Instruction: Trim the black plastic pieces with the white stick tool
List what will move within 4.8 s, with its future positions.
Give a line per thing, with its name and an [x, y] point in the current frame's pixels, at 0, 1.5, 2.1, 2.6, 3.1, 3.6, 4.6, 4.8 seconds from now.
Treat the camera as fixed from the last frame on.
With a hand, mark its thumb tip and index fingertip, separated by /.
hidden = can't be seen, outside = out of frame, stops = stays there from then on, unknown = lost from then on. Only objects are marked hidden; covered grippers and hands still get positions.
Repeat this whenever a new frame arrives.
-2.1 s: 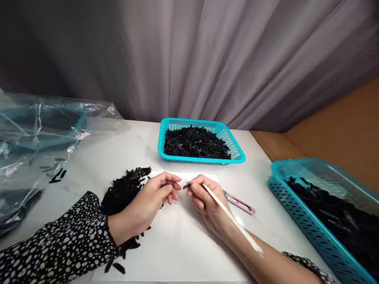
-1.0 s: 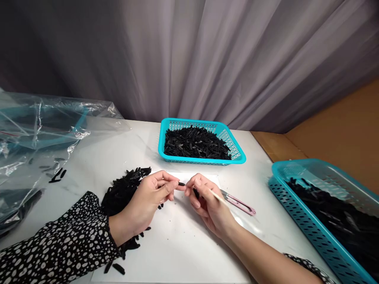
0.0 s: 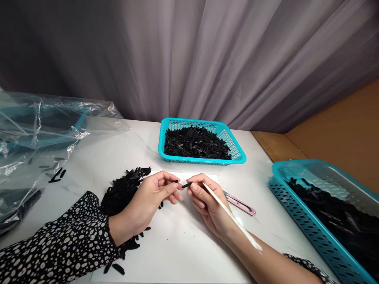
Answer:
white stick tool: [230, 215] [228, 215] [233, 206] [227, 219] [232, 214] [236, 208] [233, 215] [234, 215]
handful of black plastic pieces: [188, 185] [188, 185] [198, 194] [188, 190] [188, 187] [199, 194] [187, 188] [187, 188]
left hand: [182, 182]/[180, 183] [176, 183]/[174, 174] [185, 185]/[179, 184] [190, 189]/[175, 187] [175, 180]/[182, 172] [182, 180]/[179, 168] [151, 202]/[157, 207] [166, 198]/[169, 198]
right hand: [191, 184]/[190, 183] [191, 182]/[188, 183] [195, 177]/[192, 191] [187, 186]/[190, 194] [189, 185]/[187, 186] [196, 181]/[193, 189] [189, 185]/[193, 193] [190, 185]/[193, 193]

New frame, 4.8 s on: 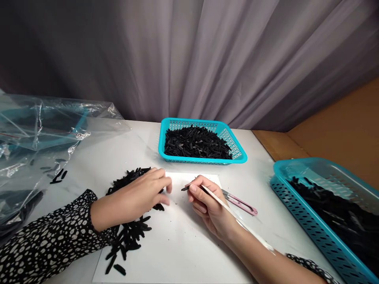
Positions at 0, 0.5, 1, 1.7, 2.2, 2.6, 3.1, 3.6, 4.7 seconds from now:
white stick tool: [235, 215] [266, 211] [220, 152] [223, 232] [222, 235] [214, 260] [245, 223] [247, 228] [229, 227]
handful of black plastic pieces: [187, 189] [214, 193] hidden hidden hidden hidden hidden hidden hidden
black plastic piece: [162, 191] [180, 187] [177, 188] [177, 186] [179, 191] [182, 194] [179, 191] [180, 187] [187, 189]
left hand: [167, 198]/[169, 198] [178, 182]/[178, 185] [181, 178]/[179, 180] [183, 182]/[175, 182] [183, 188]/[176, 186] [185, 187]/[176, 189] [185, 187]/[177, 188] [184, 184]/[178, 186] [151, 210]/[151, 214]
right hand: [190, 185]/[194, 193] [217, 168]/[196, 173] [196, 129]/[186, 134] [191, 200]/[192, 207] [191, 202]/[189, 209] [192, 212]/[183, 212] [203, 183]/[204, 190] [204, 177]/[194, 191] [189, 184]/[186, 186]

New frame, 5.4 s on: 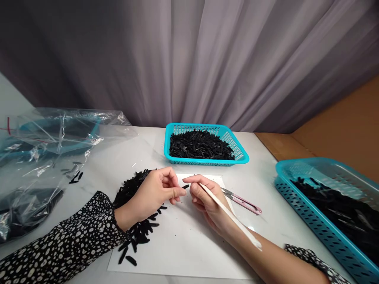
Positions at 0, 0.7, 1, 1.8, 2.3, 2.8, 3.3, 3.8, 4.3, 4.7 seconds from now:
white stick tool: [229, 213] [233, 212] [231, 210] [237, 195] [231, 214] [235, 211] [236, 203] [238, 195] [231, 212] [233, 210]
handful of black plastic pieces: hidden [191, 187] [190, 186] [200, 188] [190, 187] [190, 184] [191, 182] [199, 190] [190, 188] [192, 187]
left hand: [189, 191]/[177, 188] [158, 207]/[161, 204] [161, 205]/[157, 207] [175, 194]/[171, 194] [190, 190]/[183, 190] [191, 191]/[180, 185] [185, 182]/[182, 179] [187, 185]/[181, 183] [165, 200]/[170, 195] [165, 197]/[163, 200]
right hand: [190, 183]/[184, 183] [192, 181]/[190, 183] [193, 182]/[189, 184] [196, 174]/[194, 184] [189, 183]/[186, 188] [191, 181]/[190, 184] [193, 181]/[189, 179] [197, 178]/[197, 187] [190, 183]/[187, 185] [194, 180]/[188, 183]

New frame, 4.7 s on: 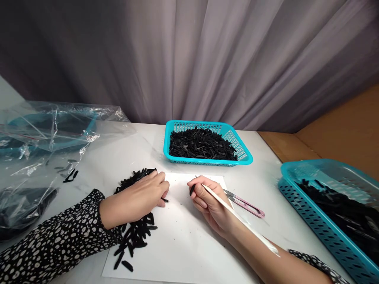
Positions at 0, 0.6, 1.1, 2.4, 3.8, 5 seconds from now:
white stick tool: [237, 216] [228, 221] [237, 213] [240, 217] [243, 217] [250, 210]
black plastic piece: hidden hidden hidden [185, 180] [198, 218] [198, 218]
left hand: [163, 199]/[161, 202] [188, 195]/[179, 189] [183, 174]/[178, 183] [186, 181]/[182, 182] [185, 189]/[183, 191] [154, 228]/[147, 232]
right hand: [195, 183]/[188, 185] [187, 188]/[188, 192] [192, 184]/[189, 185] [193, 186]/[191, 188] [188, 180]/[188, 188] [199, 183]/[191, 183]

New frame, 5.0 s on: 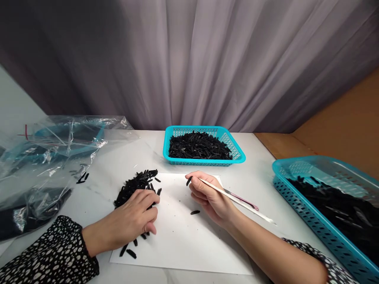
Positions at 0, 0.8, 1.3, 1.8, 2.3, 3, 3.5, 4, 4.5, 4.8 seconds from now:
white stick tool: [235, 199] [230, 195] [222, 194] [199, 225] [221, 209] [223, 207] [228, 203] [228, 199] [216, 211] [224, 202]
handful of black plastic pieces: [189, 181] [189, 180] [192, 190] [188, 185] [185, 179] [186, 182] [187, 180] [189, 180] [192, 184] [185, 182]
left hand: [155, 221]/[150, 224] [174, 180]/[166, 197] [180, 169]/[171, 181] [180, 174]/[176, 179] [182, 175]/[182, 189] [184, 179]/[182, 192] [175, 184]/[180, 177] [182, 174]/[179, 179] [185, 177]/[182, 173] [181, 173]/[180, 189]
right hand: [191, 178]/[186, 179] [189, 177]/[186, 180] [184, 177]/[183, 186] [172, 188]/[174, 195] [186, 175]/[187, 184] [185, 177]/[186, 184] [189, 176]/[182, 178] [190, 173]/[187, 180] [179, 182]/[180, 188] [185, 176]/[191, 187]

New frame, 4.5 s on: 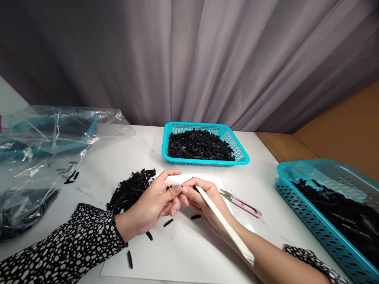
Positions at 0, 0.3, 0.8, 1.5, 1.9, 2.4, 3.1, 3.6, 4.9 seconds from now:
white stick tool: [223, 221] [231, 212] [238, 207] [239, 206] [240, 200] [228, 217] [237, 206] [237, 204] [234, 206]
handful of black plastic pieces: [195, 189] [187, 186] [199, 192] [192, 183] [200, 189] [188, 187] [187, 183] stops
left hand: [187, 181]/[182, 175] [183, 177]/[180, 193] [188, 184]/[181, 196] [179, 182]/[179, 177] [184, 185]/[182, 181] [186, 186]/[178, 186] [181, 181]/[174, 182] [184, 182]/[178, 183] [174, 186]/[177, 180]
right hand: [181, 187]/[180, 193] [188, 181]/[193, 192] [196, 175]/[189, 186] [195, 178]/[188, 177] [196, 175]/[193, 184] [184, 183]/[185, 190] [191, 179]/[185, 180] [192, 179]/[187, 180] [191, 179]/[189, 182]

